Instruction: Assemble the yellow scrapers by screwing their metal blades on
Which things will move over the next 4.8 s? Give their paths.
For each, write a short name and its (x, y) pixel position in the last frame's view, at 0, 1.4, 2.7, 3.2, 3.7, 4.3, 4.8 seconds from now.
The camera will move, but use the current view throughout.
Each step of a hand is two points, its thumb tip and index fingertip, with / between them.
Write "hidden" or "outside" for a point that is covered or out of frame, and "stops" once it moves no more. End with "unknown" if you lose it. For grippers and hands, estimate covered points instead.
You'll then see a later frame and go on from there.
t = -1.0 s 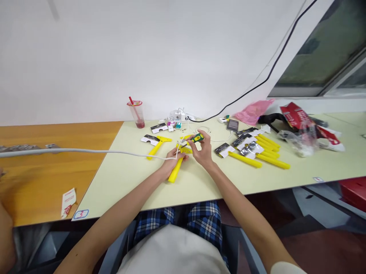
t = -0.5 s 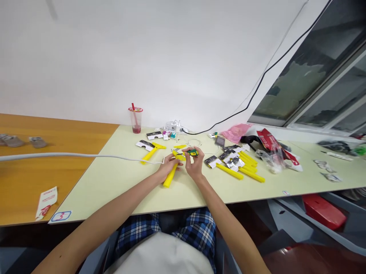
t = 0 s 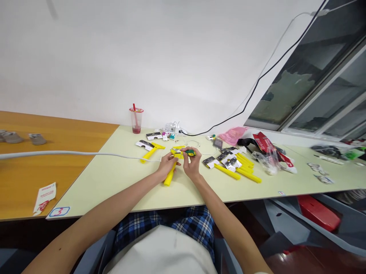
green and yellow screwdriver: (188, 152) (199, 149) (202, 153) (202, 159) (207, 158) (203, 160) (199, 161)
yellow scraper with blade: (172, 167) (171, 164) (172, 171) (174, 172) (176, 174) (176, 177) (182, 185)
left hand: (181, 158)/(179, 153) (179, 157)/(179, 152) (183, 162)/(184, 157) (186, 165)/(187, 160) (186, 163)/(183, 157) (186, 167)/(183, 161) (188, 172)/(185, 168)
right hand: (184, 154)/(190, 148) (195, 147)/(205, 143) (199, 155)/(205, 143) (198, 161)/(197, 154) (205, 160)/(204, 156) (199, 161)/(200, 157) (198, 162)/(197, 150)

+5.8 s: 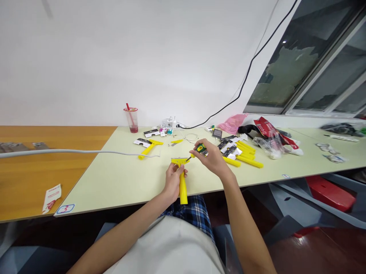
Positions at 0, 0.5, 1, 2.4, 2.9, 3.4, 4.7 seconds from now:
green and yellow screwdriver: (198, 151) (197, 151) (196, 152) (197, 151) (198, 152) (197, 149) (210, 139)
yellow scraper with blade: (182, 179) (182, 179) (182, 180) (182, 180) (182, 180) (182, 179) (196, 147)
left hand: (187, 164)/(183, 162) (187, 164)/(183, 162) (187, 165)/(182, 162) (187, 165)/(183, 162) (187, 165)/(183, 162) (187, 164)/(182, 162) (198, 136)/(197, 132)
right hand: (193, 150)/(196, 147) (194, 152)/(194, 147) (193, 153)/(192, 146) (193, 152)/(194, 147) (193, 153)/(194, 147) (194, 154)/(195, 147) (214, 136)/(213, 139)

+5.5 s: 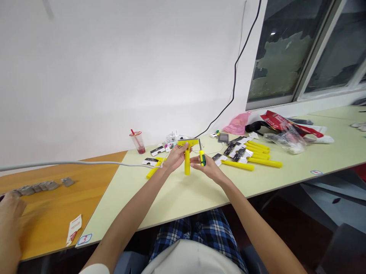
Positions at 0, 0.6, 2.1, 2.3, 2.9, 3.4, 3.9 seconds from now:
green and yellow screwdriver: (202, 155) (211, 154) (227, 145) (238, 142) (226, 141) (218, 145) (214, 147)
yellow scraper with blade: (188, 155) (201, 145) (213, 136) (224, 129) (218, 138) (211, 140) (206, 144)
black and white card sleeve: (157, 151) (157, 151) (183, 129) (192, 145) (196, 157) (197, 160) (195, 165)
left hand: (189, 143)/(188, 142) (178, 152)/(178, 154) (189, 140)/(190, 120) (194, 154)/(201, 137) (195, 156)/(202, 159) (196, 156)/(199, 160) (198, 161)/(197, 163)
right hand: (189, 166)/(195, 161) (196, 156)/(203, 157) (211, 144)/(220, 150) (220, 139)/(233, 145) (209, 146)/(223, 149) (204, 153)/(218, 153) (202, 161)/(215, 157)

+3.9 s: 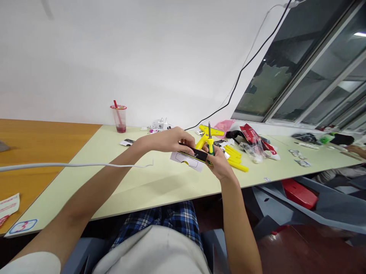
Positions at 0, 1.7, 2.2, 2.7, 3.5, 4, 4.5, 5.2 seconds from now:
green and yellow screwdriver: (210, 143) (206, 131) hidden hidden (209, 155) (222, 144) (225, 143) (212, 144)
yellow scraper with blade: (204, 139) (193, 149) (192, 147) (197, 146) (206, 144) (195, 150) (189, 159) (176, 161)
black and white card sleeve: (189, 156) (194, 150) (197, 148) (202, 143) (208, 144) (208, 146) (202, 153) (185, 154)
left hand: (194, 153)/(192, 154) (194, 137)/(199, 137) (197, 148)/(199, 142) (194, 145)/(204, 140) (198, 148)/(210, 144) (195, 142)/(203, 144) (191, 148)/(203, 129) (180, 156)/(181, 155)
right hand: (197, 153)/(208, 152) (199, 147)/(200, 144) (202, 146)/(202, 142) unknown

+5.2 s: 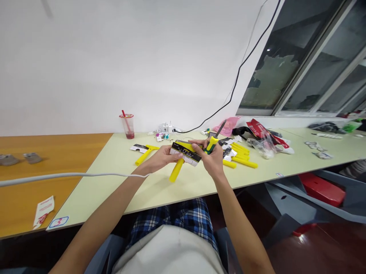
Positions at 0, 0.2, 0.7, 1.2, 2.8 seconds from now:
green and yellow screwdriver: (213, 142) (208, 144) (188, 148) (201, 145) (216, 155)
yellow scraper with blade: (181, 161) (178, 161) (171, 150) (180, 148) (207, 158)
black and white card sleeve: (186, 153) (182, 153) (169, 136) (171, 139) (205, 153)
left hand: (184, 156)/(186, 155) (181, 153)/(182, 153) (168, 138)/(168, 139) (162, 139)/(164, 135) (202, 164)/(207, 155)
right hand: (192, 143)/(205, 149) (189, 143)/(201, 149) (173, 157)/(184, 154) (184, 152)/(195, 151) (207, 161)/(211, 158)

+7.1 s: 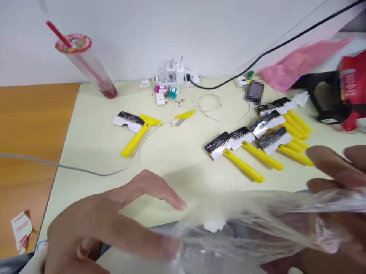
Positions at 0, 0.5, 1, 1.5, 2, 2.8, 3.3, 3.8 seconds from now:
green and yellow screwdriver: hidden hidden hidden (207, 122) (184, 134) (187, 133) (186, 119) (183, 121)
yellow scraper without blade: (140, 134) (140, 134) (140, 134) (142, 126) (171, 152) (173, 165) stops
black and white card sleeve: (128, 121) (128, 121) (128, 121) (128, 121) (128, 121) (125, 123) (137, 131) (159, 163)
small yellow clamp plate: (185, 115) (185, 115) (185, 115) (185, 115) (185, 115) (185, 115) (185, 115) (177, 124)

